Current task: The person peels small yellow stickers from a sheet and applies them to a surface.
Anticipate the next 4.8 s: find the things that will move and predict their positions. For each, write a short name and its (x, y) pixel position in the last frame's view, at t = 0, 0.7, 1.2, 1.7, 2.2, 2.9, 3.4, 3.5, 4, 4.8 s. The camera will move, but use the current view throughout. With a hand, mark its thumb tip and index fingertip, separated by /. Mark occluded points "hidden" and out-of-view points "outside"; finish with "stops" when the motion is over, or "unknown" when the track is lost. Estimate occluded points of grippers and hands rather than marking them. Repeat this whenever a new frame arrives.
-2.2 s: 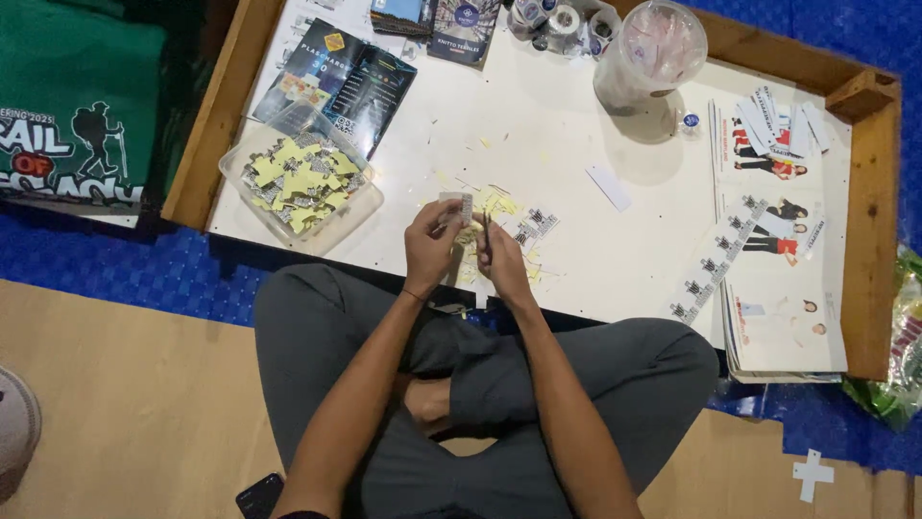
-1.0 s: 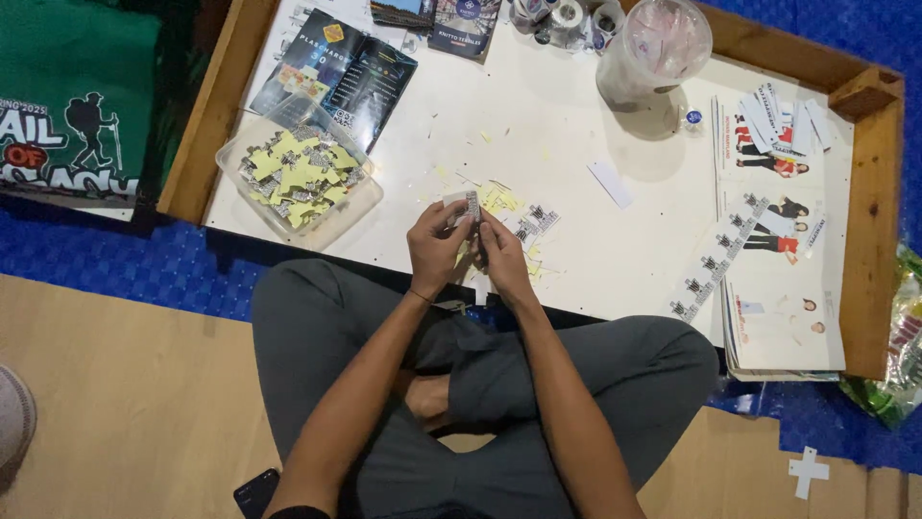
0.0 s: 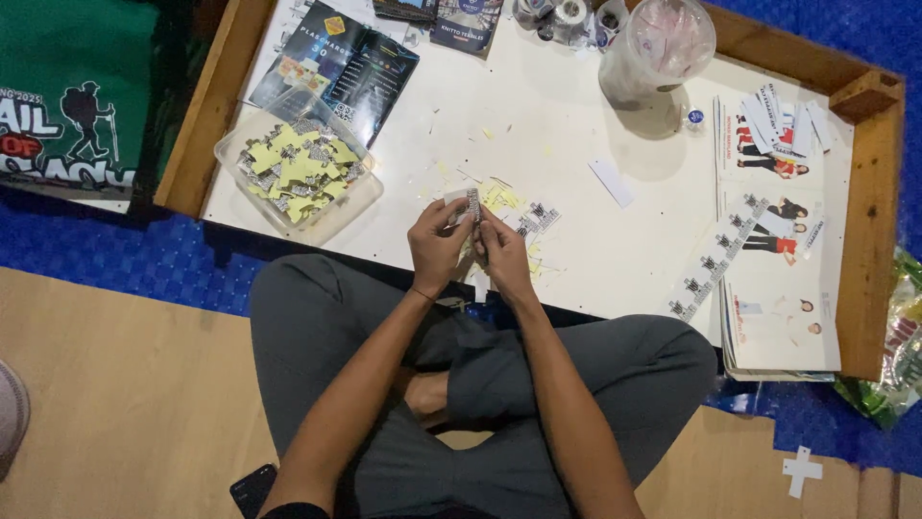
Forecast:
small printed sticker piece: (462, 203) (462, 203) (464, 204) (466, 204) (475, 210) (476, 212) (480, 213) stops
small black thread snips: (478, 229) (478, 230) (478, 231) (480, 230) (483, 237) (489, 237) stops
left hand: (471, 214)/(464, 195) (472, 217)/(465, 199) (473, 215)/(465, 197) (476, 218)/(468, 199) (475, 213)/(470, 201) (480, 218)/(475, 205) (484, 221)/(480, 208) stops
right hand: (487, 224)/(483, 206) (486, 222)/(486, 197) (485, 222)/(486, 195) (486, 221)/(490, 194) (490, 219)/(493, 192) (494, 222)/(498, 196) (495, 220)/(500, 195) (496, 220)/(501, 195) (498, 215)/(494, 201) (496, 214)/(491, 202)

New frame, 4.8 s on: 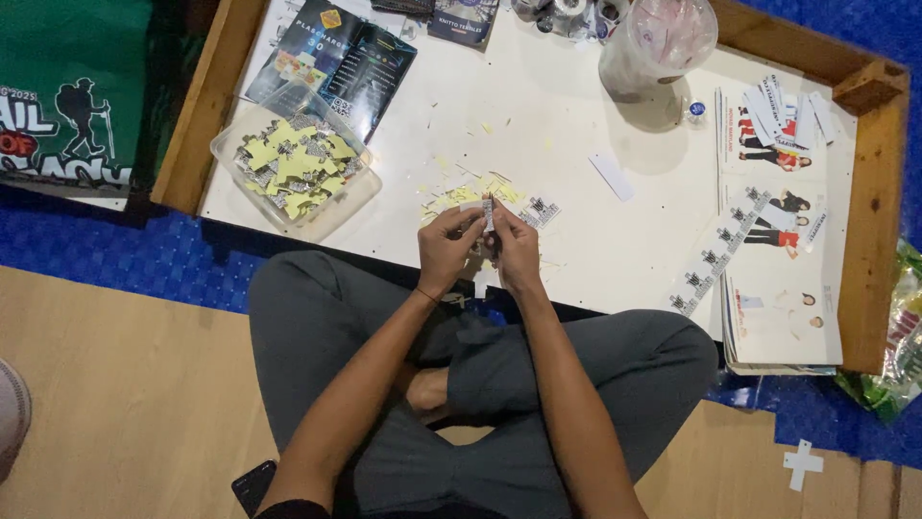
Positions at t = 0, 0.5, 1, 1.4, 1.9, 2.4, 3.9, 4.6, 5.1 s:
small printed sticker piece: (484, 213) (483, 216) (475, 208) (464, 198) (468, 199) (458, 190) (462, 195) stops
small black thread snips: (493, 236) (502, 220) (501, 217) (484, 225) (485, 224) (490, 215) (478, 229) stops
left hand: (487, 219)/(483, 209) (483, 218)/(481, 206) (469, 210)/(473, 197) (468, 208)/(464, 194) (475, 209)/(468, 195) (467, 205)/(458, 189) (475, 211)/(461, 193) stops
right hand: (495, 210)/(489, 198) (506, 206)/(498, 192) (483, 217)/(486, 210) (489, 212)/(477, 201) (490, 214)/(472, 216) (486, 230)/(481, 201) (482, 216)/(472, 237) stops

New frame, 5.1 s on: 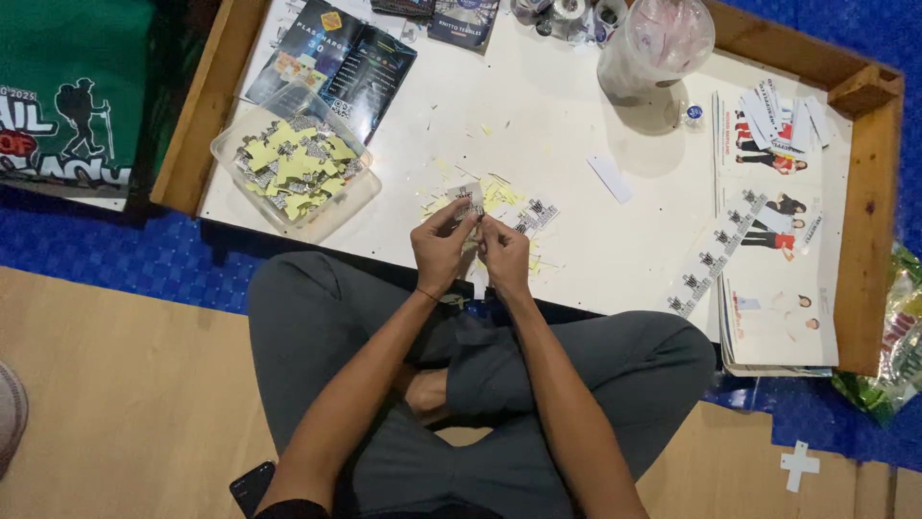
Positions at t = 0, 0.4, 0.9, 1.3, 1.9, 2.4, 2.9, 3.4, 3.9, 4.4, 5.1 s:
small printed sticker piece: (465, 199) (467, 199) (467, 198) (481, 205) (482, 209) (482, 209) (486, 213) (492, 218) (482, 215) (457, 201) (465, 206)
small black thread snips: (480, 231) (480, 230) (481, 232) (492, 232) (495, 229) (493, 229) (496, 228) (501, 229) (510, 224) (500, 228) (497, 230)
left hand: (477, 215)/(465, 196) (475, 215)/(464, 197) (475, 213)/(463, 195) (485, 220)/(478, 201) (486, 225)/(482, 205) (489, 220)/(484, 205) (488, 224)/(484, 208) (493, 230)/(493, 214) (468, 215)/(477, 205) (456, 208)/(455, 191) (466, 212)/(461, 189)
right hand: (487, 216)/(475, 237) (487, 217)/(477, 238) (487, 214)/(476, 236) (500, 209)/(483, 226) (501, 215)/(497, 201) (501, 212)/(496, 198) (504, 213)/(501, 200) (507, 212)/(503, 198) (495, 213)/(494, 212) (485, 217)/(481, 201) (475, 220)/(475, 222)

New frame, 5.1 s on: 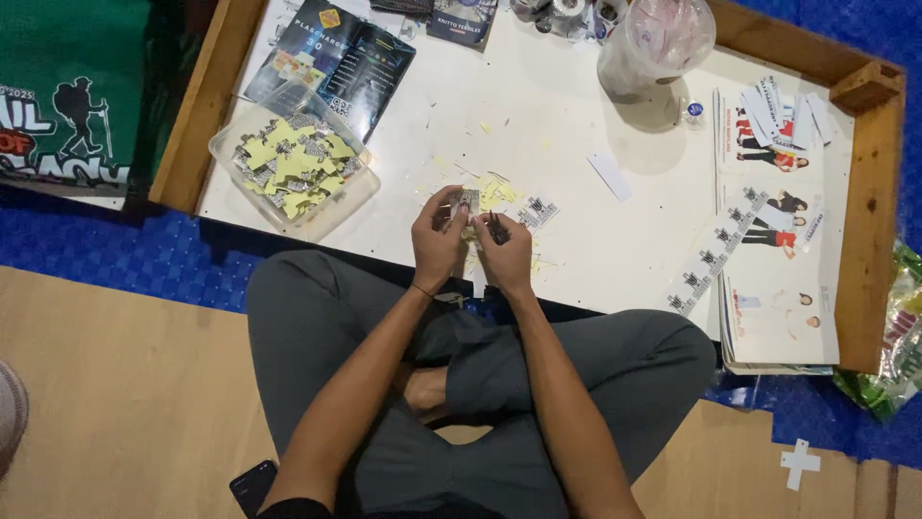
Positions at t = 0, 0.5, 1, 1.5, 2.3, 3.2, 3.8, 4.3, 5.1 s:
small printed sticker piece: (464, 203) (487, 218) (472, 197) (464, 186) (476, 190) (480, 195) stops
small black thread snips: (496, 228) (523, 221) (501, 225) (485, 228) hidden hidden hidden hidden hidden
left hand: (464, 210)/(459, 186) (480, 217)/(470, 202) (469, 204)/(466, 202) (462, 199)/(462, 201) (476, 207)/(478, 208) (479, 212)/(479, 213) (478, 214)/(479, 216) (472, 210)/(473, 218) (475, 212)/(476, 224)
right hand: (474, 217)/(474, 220) (506, 208)/(503, 214) (510, 202)/(489, 201) (487, 213)/(473, 226) (488, 212)/(476, 232) (484, 213)/(474, 232) (484, 214)/(474, 221) (487, 212)/(477, 227) (487, 214)/(482, 236)

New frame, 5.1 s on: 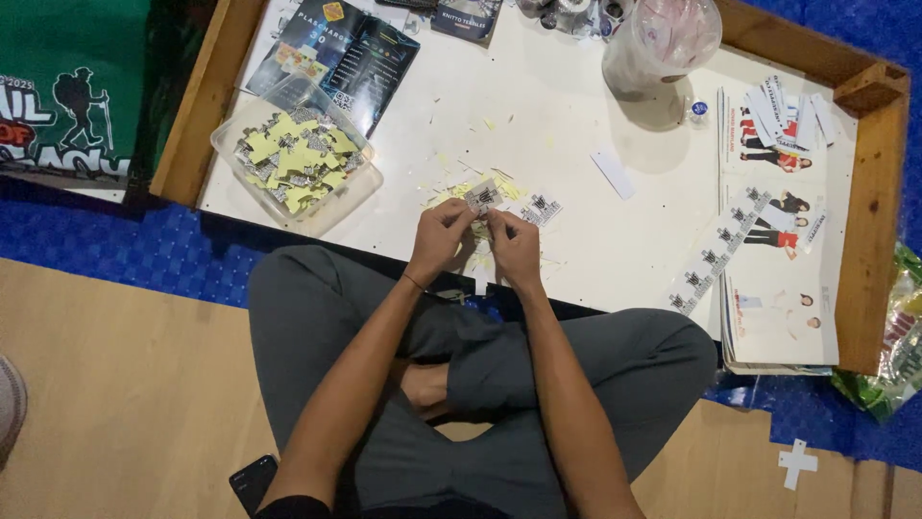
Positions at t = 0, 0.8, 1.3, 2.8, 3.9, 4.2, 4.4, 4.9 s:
left hand: (478, 209)/(479, 221) (485, 209)/(484, 224) (480, 204)/(477, 197) (476, 208)/(470, 212) (479, 204)/(470, 196) (479, 207)/(473, 196) (482, 205)/(476, 196) (484, 207)/(475, 207)
right hand: (490, 211)/(485, 233) (486, 215)/(490, 213) (490, 217)/(491, 220) (489, 214)/(485, 229) (489, 218)/(483, 233) (490, 218)/(484, 233) (490, 221)/(480, 229) (490, 220)/(481, 216)

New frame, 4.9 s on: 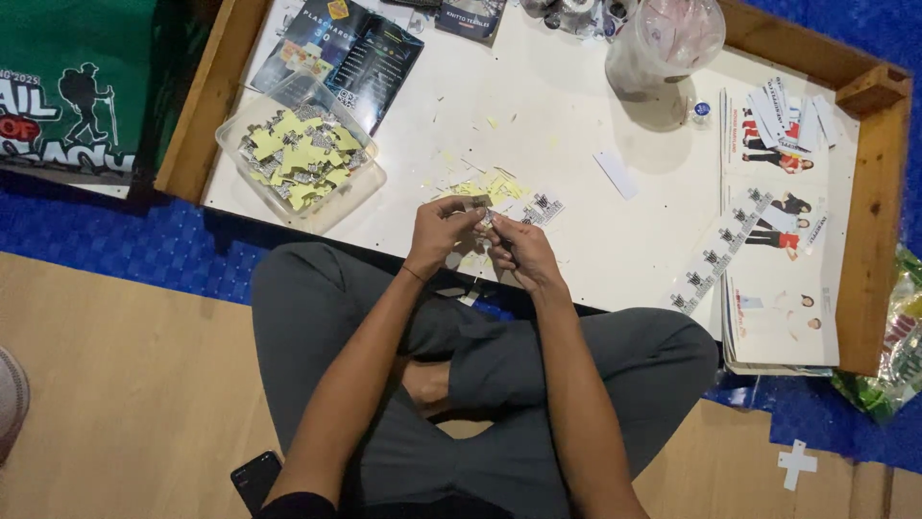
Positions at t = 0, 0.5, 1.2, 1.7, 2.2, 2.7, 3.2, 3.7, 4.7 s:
small black thread snips: (501, 238) (498, 234) (501, 234) (499, 230) (493, 235) (488, 232) (490, 233) (490, 234) (500, 215)
left hand: (488, 206)/(478, 206) (483, 201)/(470, 214) (486, 209)/(479, 194) (481, 207)/(470, 191) (477, 203)/(467, 192) (476, 204)/(468, 196) (479, 208)/(472, 202) (482, 211)/(475, 202) (481, 203)/(475, 193)
right hand: (493, 219)/(484, 215) (492, 216)/(483, 209) (496, 212)/(487, 208) (495, 213)/(488, 238) (489, 218)/(479, 221) (488, 221)/(479, 224) (489, 219)/(481, 229) (491, 220)/(482, 229) (481, 217)/(484, 222)

